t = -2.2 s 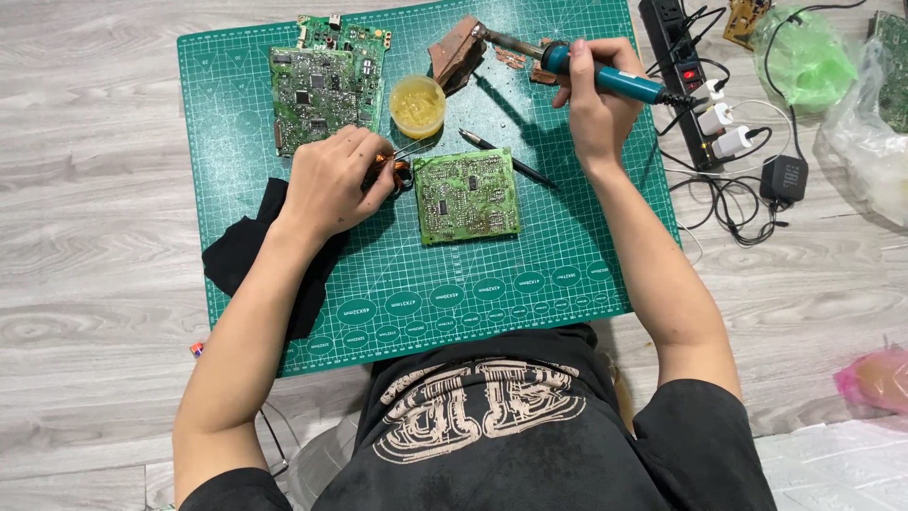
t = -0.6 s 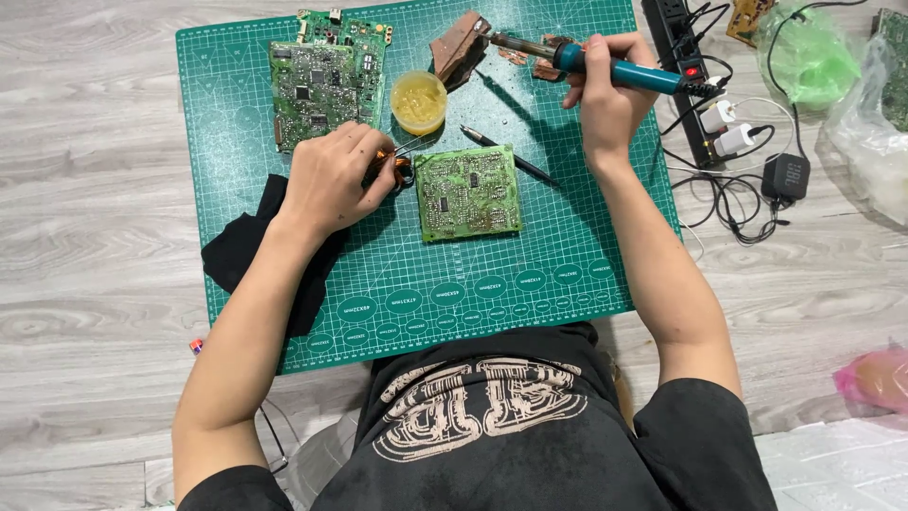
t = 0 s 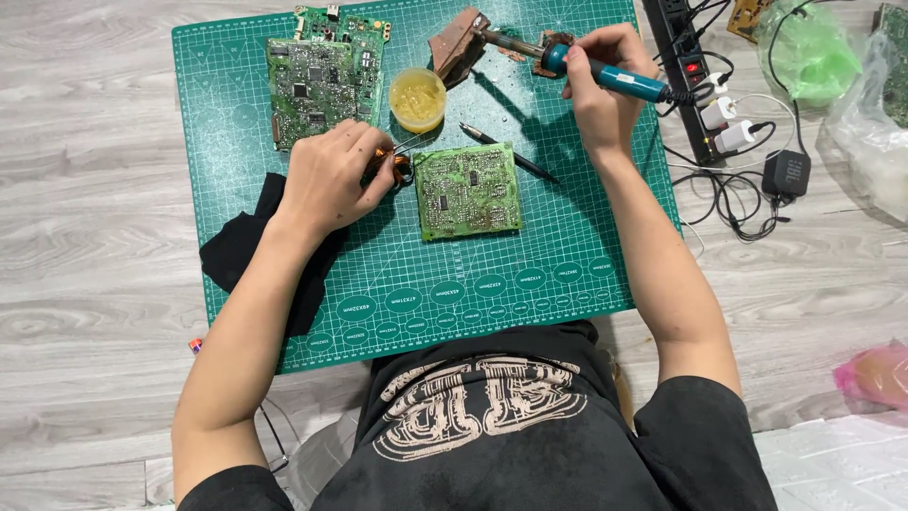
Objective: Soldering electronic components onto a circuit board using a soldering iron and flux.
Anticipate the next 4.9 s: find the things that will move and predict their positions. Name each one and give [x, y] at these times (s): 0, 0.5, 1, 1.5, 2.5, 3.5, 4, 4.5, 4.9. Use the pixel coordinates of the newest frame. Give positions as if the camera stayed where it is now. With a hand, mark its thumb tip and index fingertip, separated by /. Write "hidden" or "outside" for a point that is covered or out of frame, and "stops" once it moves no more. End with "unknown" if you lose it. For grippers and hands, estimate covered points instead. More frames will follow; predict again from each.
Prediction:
teal-handled soldering iron: [565, 61] [566, 60] [562, 64] [561, 66] [601, 70] [600, 71] [602, 72] [613, 77] [599, 94]
metal tweezers: [407, 143] [407, 142] [407, 142] [406, 142] [396, 114] [413, 104] [412, 104] [412, 136] [428, 153]
left hand: [387, 151]/[380, 146] [387, 151]/[379, 146] [387, 150]/[381, 146] [386, 149]/[381, 144] [382, 132]/[386, 104] [390, 128]/[409, 99] [388, 126]/[406, 98] [393, 148]/[405, 133] [406, 160]/[414, 145]
right hand: [572, 48]/[578, 47] [568, 59]/[576, 50] [562, 75]/[572, 63] [558, 77]/[571, 72] [621, 48]/[625, 41] [622, 48]/[625, 42] [623, 46]/[627, 42] [631, 48]/[636, 32] [614, 57]/[616, 44]

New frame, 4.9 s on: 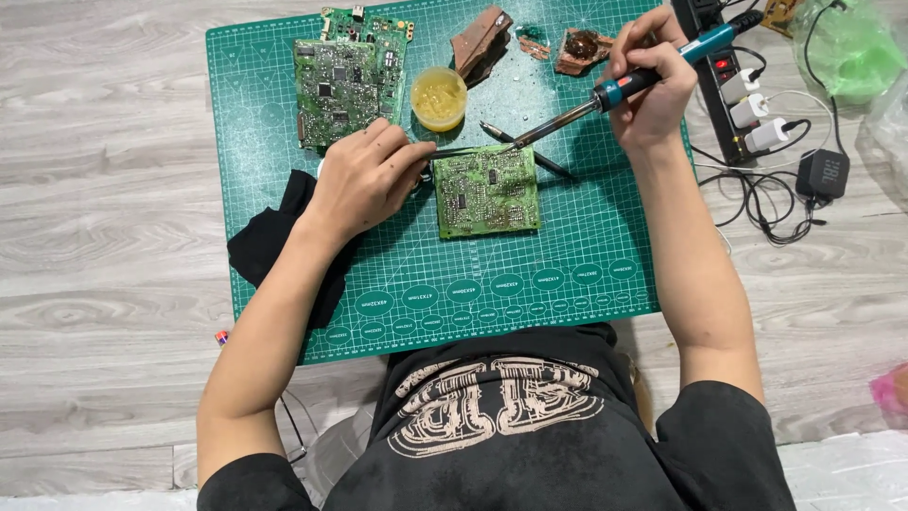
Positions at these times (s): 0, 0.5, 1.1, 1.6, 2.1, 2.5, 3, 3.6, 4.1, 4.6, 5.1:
teal-handled soldering iron: [620, 89] [605, 97] [588, 106] [581, 108] stops
right hand: [637, 51]/[638, 38] [618, 64]/[620, 53] [600, 70]/[596, 62] [595, 73]/[590, 65] [595, 75]/[591, 66] [595, 76]/[590, 68] stops

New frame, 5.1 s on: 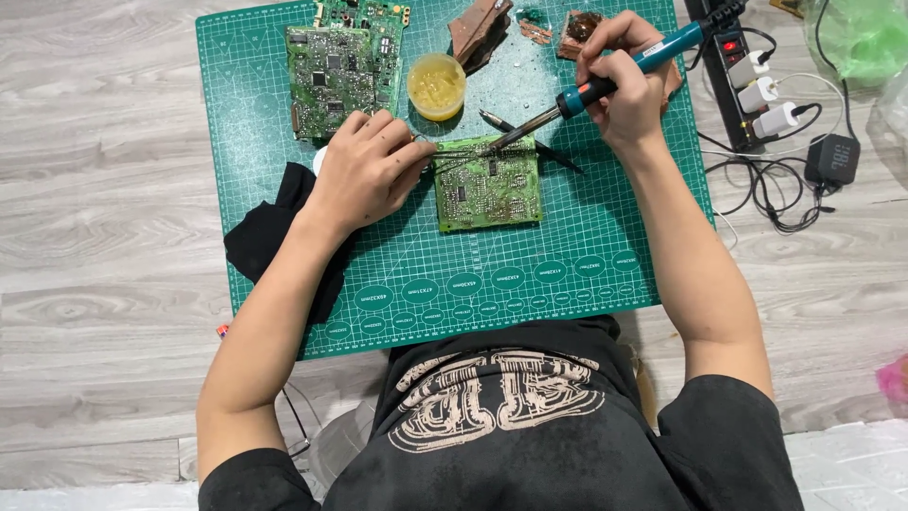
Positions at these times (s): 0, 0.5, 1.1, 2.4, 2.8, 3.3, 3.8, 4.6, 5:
right hand: [599, 60]/[589, 53] [593, 60]/[587, 57] [594, 62]/[584, 58] [591, 62]/[583, 57] [591, 62]/[583, 57] [588, 66]/[580, 61] [594, 66]/[586, 58] [587, 70]/[579, 64] [580, 71]/[573, 67]

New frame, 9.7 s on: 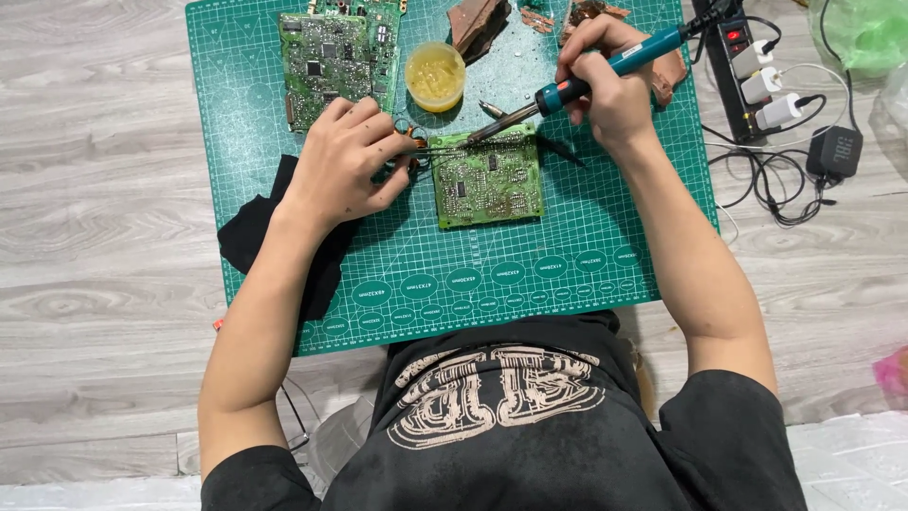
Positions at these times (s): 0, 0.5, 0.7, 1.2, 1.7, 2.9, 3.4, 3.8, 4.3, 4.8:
right hand: [574, 57]/[567, 59] [575, 55]/[567, 58] [571, 59]/[563, 61] [570, 61]/[561, 62] [569, 62]/[561, 64] [569, 62]/[559, 63] [566, 67]/[556, 71] stops

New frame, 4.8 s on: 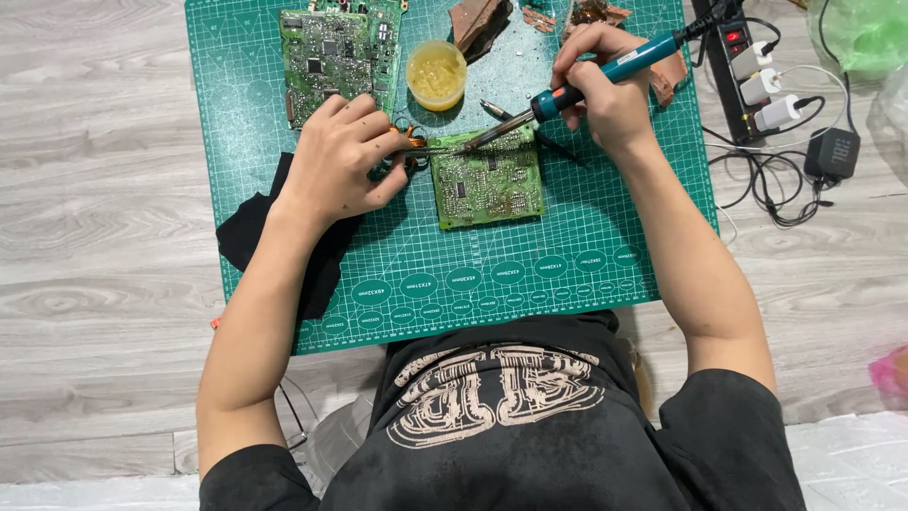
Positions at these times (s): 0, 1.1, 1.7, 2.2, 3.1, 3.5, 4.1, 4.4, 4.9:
teal-handled soldering iron: [559, 99] [588, 81] [608, 71] [605, 66] stops
metal tweezers: [416, 150] [431, 140] [436, 155] [439, 172] [440, 167] stops
left hand: [399, 154]/[400, 142] [413, 148]/[412, 139] [426, 155]/[416, 152] [433, 155]/[419, 150] stops
right hand: [569, 68]/[559, 71] [598, 42]/[590, 43] [623, 29]/[620, 16] [617, 23]/[604, 12] stops

